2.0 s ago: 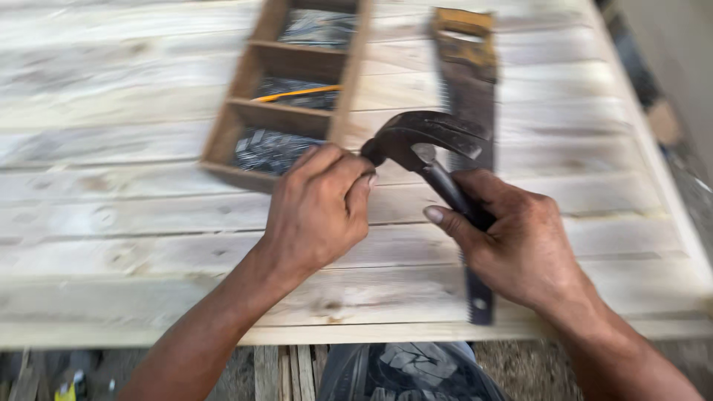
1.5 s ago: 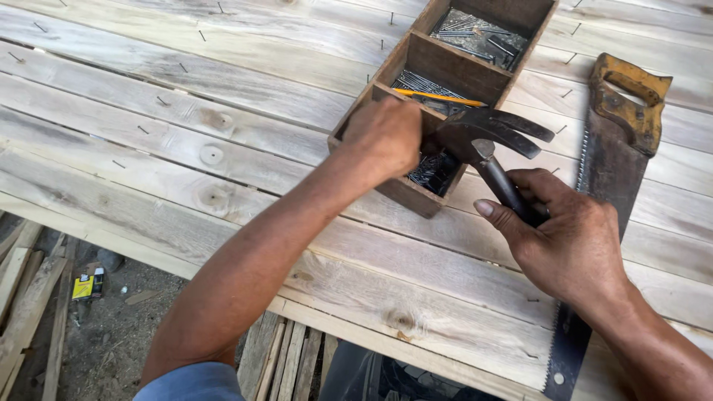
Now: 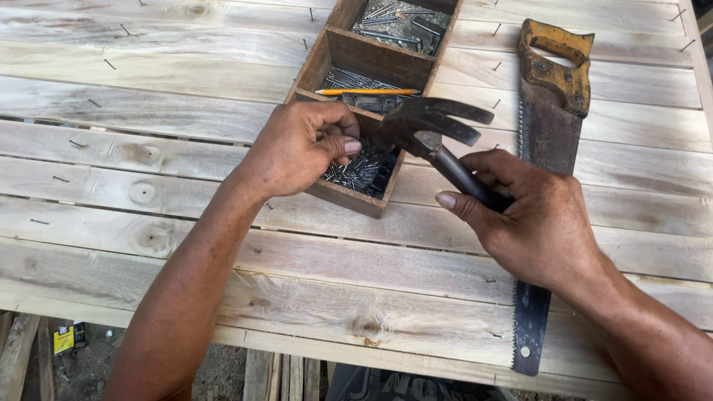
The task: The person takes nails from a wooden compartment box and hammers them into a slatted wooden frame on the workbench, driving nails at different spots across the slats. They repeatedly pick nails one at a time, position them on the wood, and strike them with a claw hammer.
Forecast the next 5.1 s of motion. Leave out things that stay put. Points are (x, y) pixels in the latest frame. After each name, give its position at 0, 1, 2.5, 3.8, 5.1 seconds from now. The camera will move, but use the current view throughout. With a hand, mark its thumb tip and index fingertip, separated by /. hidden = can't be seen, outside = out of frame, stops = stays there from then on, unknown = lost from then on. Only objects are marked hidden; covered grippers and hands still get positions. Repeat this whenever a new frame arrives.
black claw hammer: (451, 167) (444, 175) (451, 166) outside outside
small steel nail: hidden hidden (350, 129) hidden outside
left hand: (359, 143)/(357, 144) (353, 161)/(364, 148) (354, 137)/(357, 129) outside outside
right hand: (448, 205)/(465, 180) (449, 206)/(460, 181) (453, 204)/(468, 182) outside outside

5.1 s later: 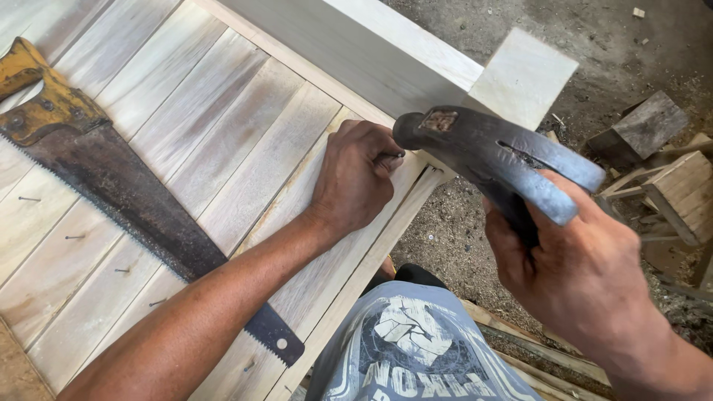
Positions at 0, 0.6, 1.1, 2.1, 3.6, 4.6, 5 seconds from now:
black claw hammer: (504, 198) (471, 188) (273, 217) (70, 342) (409, 127) (418, 143) (406, 149)
left hand: (391, 157)/(394, 158) (386, 160)/(394, 159) (97, 275)/(89, 266) outside (338, 120)/(345, 109) (356, 117)/(360, 110) (349, 119)/(360, 115)
right hand: (498, 216)/(503, 169) (474, 213)/(473, 174) (289, 253)/(286, 206) (98, 364)/(79, 318) (406, 157)/(426, 110) (421, 169)/(430, 151) (408, 177)/(415, 152)

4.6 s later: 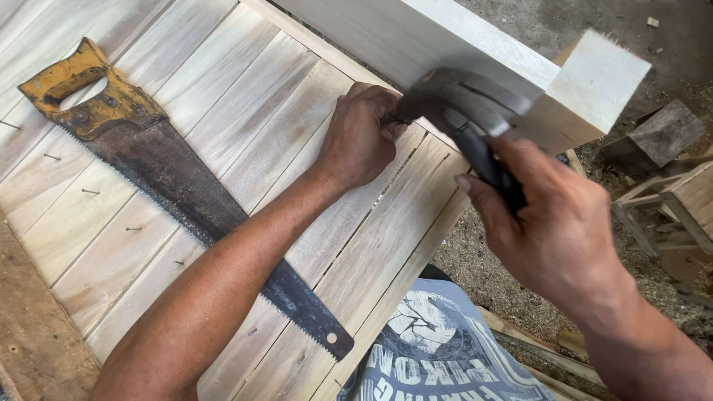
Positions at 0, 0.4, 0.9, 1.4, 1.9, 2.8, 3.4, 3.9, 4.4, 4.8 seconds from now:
black claw hammer: (475, 150) (463, 156) (464, 150) (288, 210) (210, 316) (208, 295) (390, 80) (422, 110) (415, 104) (425, 99)
small steel nail: hidden hidden hidden hidden hidden (4, 353) (321, 93) (354, 91) stops
left hand: (399, 123)/(404, 117) (393, 125)/(404, 121) (384, 131)/(400, 124) (121, 283)/(121, 266) (34, 381)/(38, 381) (16, 363)/(6, 345) (326, 95)/(329, 89) (359, 88)/(368, 82) (364, 91)/(367, 87) (364, 93)/(365, 88)
right hand: (477, 176)/(486, 159) (465, 184)/(472, 159) (459, 188)/(474, 158) (307, 240)/(303, 194) (225, 340)/(198, 292) (224, 325)/(189, 270) (390, 115)/(402, 83) (418, 133)/(429, 103) (415, 136)/(423, 111) (411, 121)/(415, 97)

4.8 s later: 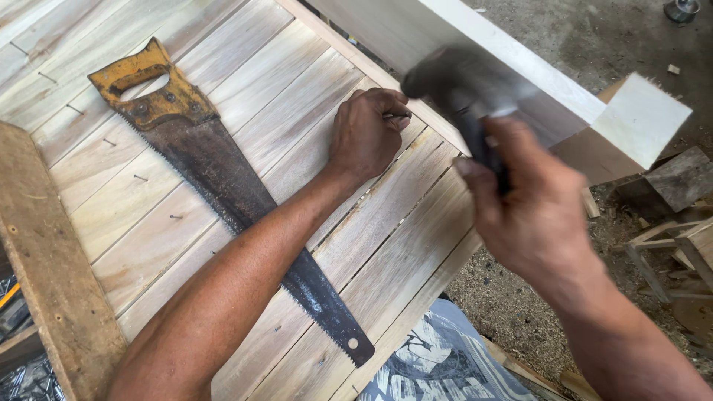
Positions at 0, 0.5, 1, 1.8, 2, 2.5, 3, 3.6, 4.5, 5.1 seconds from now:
black claw hammer: (474, 131) (453, 138) (450, 140) (196, 279) (131, 312) (140, 321) (124, 302) (126, 283) (439, 108) (443, 73)
small steel nail: hidden hidden hidden hidden hidden hidden hidden outside (366, 78) (370, 80)
left hand: (403, 117)/(405, 112) (400, 117)/(405, 116) (396, 122)/(402, 115) (58, 327)/(74, 301) (43, 381)/(33, 373) (65, 354)/(78, 345) (32, 365)/(30, 367) outside (368, 80)/(372, 71) (368, 84)/(372, 79)
right hand: (459, 150)/(462, 129) (461, 159)/(465, 127) (452, 168)/(460, 137) (207, 294)/(172, 243) (162, 326)/(139, 285) (160, 341)/(129, 298) (159, 320)/(132, 276) (158, 309)/(147, 261) (446, 150)/(455, 111) (444, 116)/(452, 76)

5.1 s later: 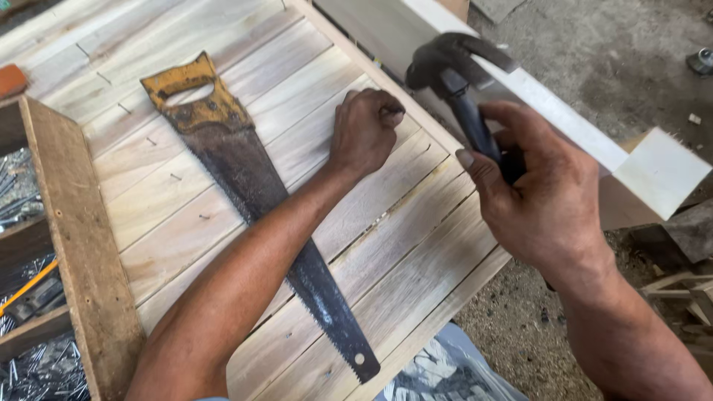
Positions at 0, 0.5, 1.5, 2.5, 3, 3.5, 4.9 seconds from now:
black claw hammer: (468, 115) (460, 128) (456, 122) (319, 180) (135, 307) (154, 307) (148, 303)
left hand: (393, 114)/(397, 110) (394, 119)/(400, 114) (395, 120)/(402, 119) (266, 184)/(261, 180) (63, 357)/(59, 350) (72, 341)/(98, 316) (42, 333)/(38, 340)
right hand: (466, 153)/(476, 118) (465, 165)/(471, 136) (455, 155)/(461, 118) (333, 218)/(332, 167) (162, 327)/(140, 284) (191, 345)/(170, 289) (187, 330)/(192, 297)

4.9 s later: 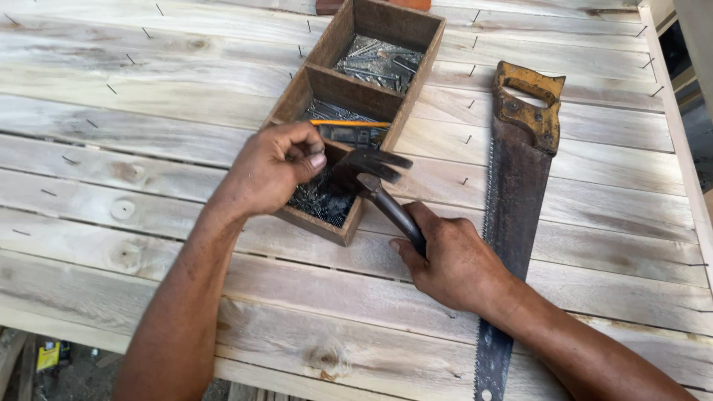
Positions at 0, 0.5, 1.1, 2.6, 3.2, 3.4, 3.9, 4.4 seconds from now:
black claw hammer: (389, 206) (386, 211) (389, 212) outside outside outside outside outside
small steel nail: (321, 153) (319, 140) (310, 135) (668, 212) (670, 218) (665, 215) (663, 215) (659, 216)
left hand: (326, 162)/(320, 164) (318, 147)/(325, 145) (309, 141)/(317, 136) (665, 217)/(676, 210) (667, 221)/(675, 221) (664, 220)/(676, 221) (655, 218)/(671, 218) (653, 218)/(672, 216)
right hand: (395, 247)/(409, 229) (391, 248)/(398, 222) (397, 251)/(400, 228) outside outside outside (705, 299)/outside (698, 301)/outside

